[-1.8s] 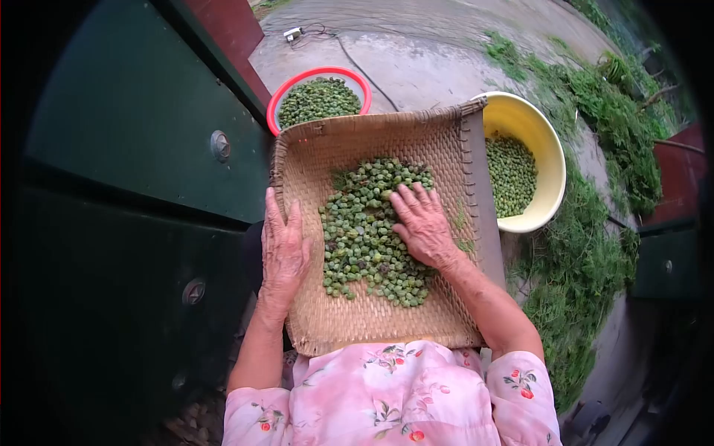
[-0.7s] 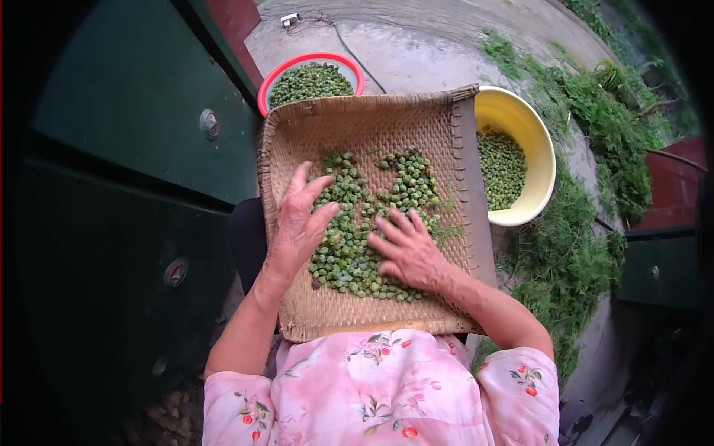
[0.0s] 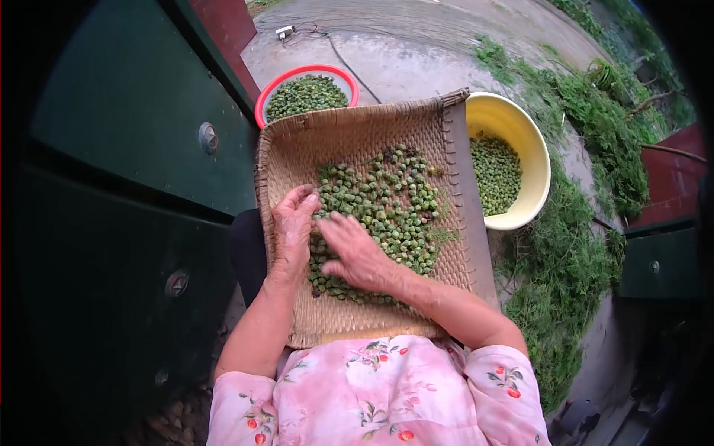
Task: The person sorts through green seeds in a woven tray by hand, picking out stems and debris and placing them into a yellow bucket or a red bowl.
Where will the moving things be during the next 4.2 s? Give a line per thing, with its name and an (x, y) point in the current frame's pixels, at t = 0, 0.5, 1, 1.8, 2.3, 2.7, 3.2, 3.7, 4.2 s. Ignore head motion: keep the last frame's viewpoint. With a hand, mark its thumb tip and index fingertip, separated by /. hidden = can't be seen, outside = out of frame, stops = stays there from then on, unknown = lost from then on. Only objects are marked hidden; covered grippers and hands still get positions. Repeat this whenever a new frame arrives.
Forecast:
left hand: (315, 196)/(313, 189) (307, 197)/(306, 189) (346, 191)/(350, 187) (338, 209)/(343, 206) (353, 220)/(357, 219) (350, 210)/(363, 222) (353, 209)/(367, 223) (341, 206)/(355, 218) (337, 205)/(353, 217)
right hand: (322, 270)/(320, 226) (376, 196)/(370, 177) (451, 244)/(452, 230) (442, 220)/(445, 210) (391, 241)/(395, 228) (395, 232)/(392, 219) (385, 229)/(383, 215) (384, 225)/(384, 215) (376, 222)/(377, 213)

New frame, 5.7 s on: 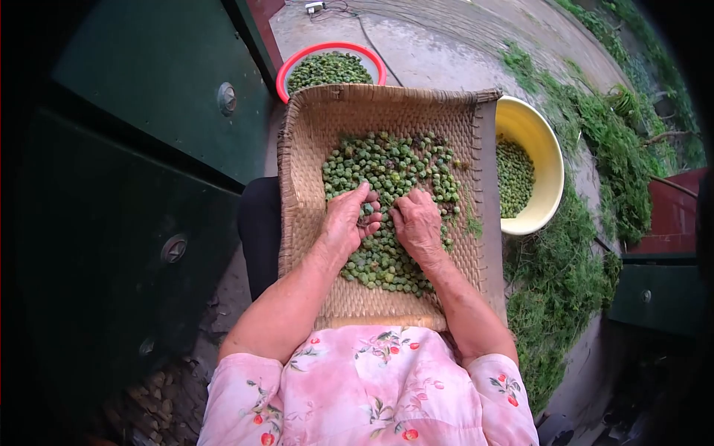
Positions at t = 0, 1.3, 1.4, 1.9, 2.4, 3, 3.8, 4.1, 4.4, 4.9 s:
handful of green seeds: (367, 211) (375, 213) (375, 213) (374, 216) (377, 215) (383, 221) stops
left hand: (364, 181)/(373, 195) (376, 184)/(383, 199) (376, 184)/(383, 199) (372, 186)/(381, 199) (375, 184)/(385, 200) (382, 191)/(390, 206) (383, 190)/(392, 207) (384, 190)/(391, 207) (382, 185)/(389, 204) (386, 189)/(391, 207)
right hand: (396, 210)/(401, 205) (407, 215)/(411, 208) (409, 219)/(410, 210) (412, 209)/(414, 200) (421, 214)/(427, 209) (408, 217)/(414, 209) (404, 210)/(409, 203) (407, 204)/(414, 192) (404, 211)/(406, 197) (413, 221)/(414, 211)

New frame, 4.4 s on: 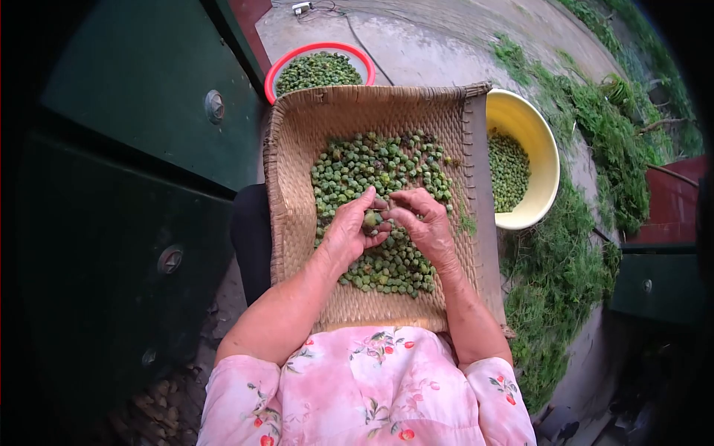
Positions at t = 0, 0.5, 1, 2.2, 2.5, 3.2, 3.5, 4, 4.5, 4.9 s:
handful of green seeds: (371, 222) (372, 224) (362, 211) (369, 219) (372, 217) hidden hidden hidden hidden hidden
left hand: (371, 187)/(379, 206) (376, 191)/(381, 209) (361, 179)/(369, 195) (368, 188)/(378, 201) (373, 185)/(380, 200) (496, 113)/(498, 135) (386, 161)/(396, 174) (379, 187)/(386, 194) (390, 200)/(394, 207) (319, 141)/(311, 115)
right hand: (394, 214)/(396, 199) (404, 223)/(405, 212) (391, 219)/(393, 218) (403, 208)/(411, 191) (392, 227)/(407, 196) (391, 228)/(409, 196) (401, 240)/(405, 213) (461, 238)/(461, 230) (457, 210)/(462, 204) (472, 223)/(473, 215)

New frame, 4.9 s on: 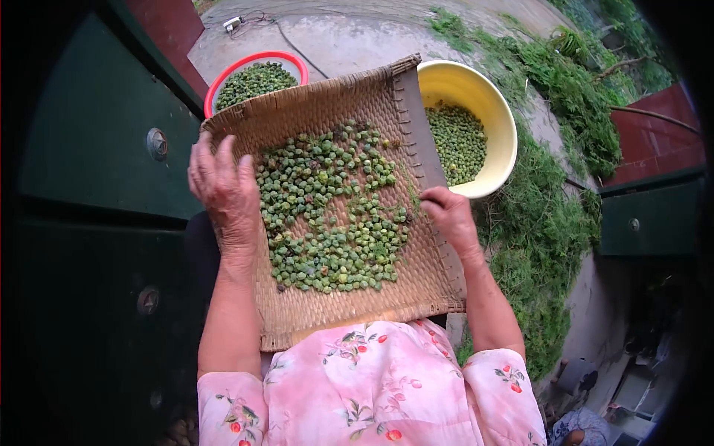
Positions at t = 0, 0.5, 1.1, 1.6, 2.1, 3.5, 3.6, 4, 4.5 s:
left hand: (241, 157)/(227, 135) (240, 171)/(223, 152) (241, 171)/(226, 156) unknown
right hand: (422, 201)/(422, 193) (445, 188)/(441, 183) (411, 226)/(411, 213) (431, 200)/(429, 193) (408, 214)/(408, 205) (398, 206)/(400, 192) (396, 209)/(399, 194) (390, 204)/(389, 191) (447, 152)/(439, 152)

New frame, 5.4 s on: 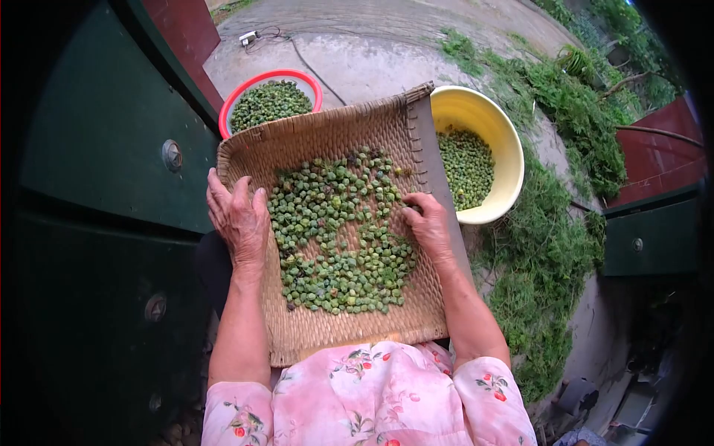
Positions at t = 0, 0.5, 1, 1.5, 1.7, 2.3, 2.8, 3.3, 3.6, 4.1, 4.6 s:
right hand: (406, 209)/(406, 199) (428, 174)/(430, 164) (432, 175)/(427, 174) (433, 185)/(428, 180) (431, 188)/(427, 182) (360, 234)/(352, 229) (392, 217)/(389, 208) (382, 213)/(359, 222) (465, 181)/(444, 176) (380, 225)/(377, 203) (400, 200)/(396, 192)

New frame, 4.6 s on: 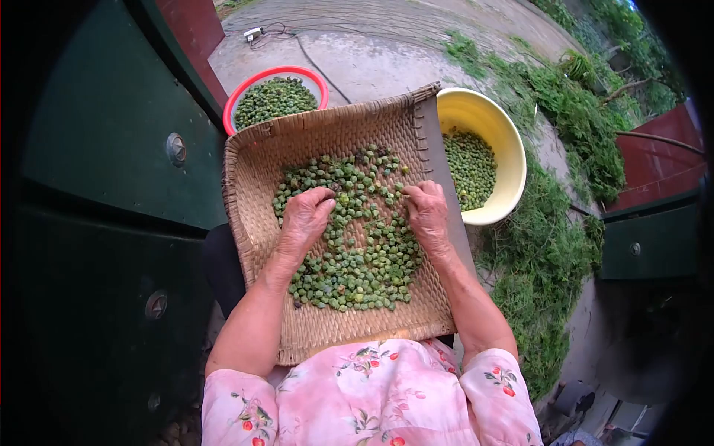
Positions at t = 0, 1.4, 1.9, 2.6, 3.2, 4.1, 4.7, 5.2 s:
left hand: (331, 201)/(330, 192) (335, 204)/(333, 198) (334, 204)/(332, 195) (333, 203)/(332, 196) (314, 184)/(313, 170) (260, 185)/(241, 169) stops
right hand: (409, 199)/(405, 191) (407, 198)/(404, 190) (413, 194)/(411, 183) (428, 216)/(429, 207) (409, 212)/(412, 205) (403, 167)/(405, 159) (439, 140)/(436, 141) (393, 153)/(390, 142)

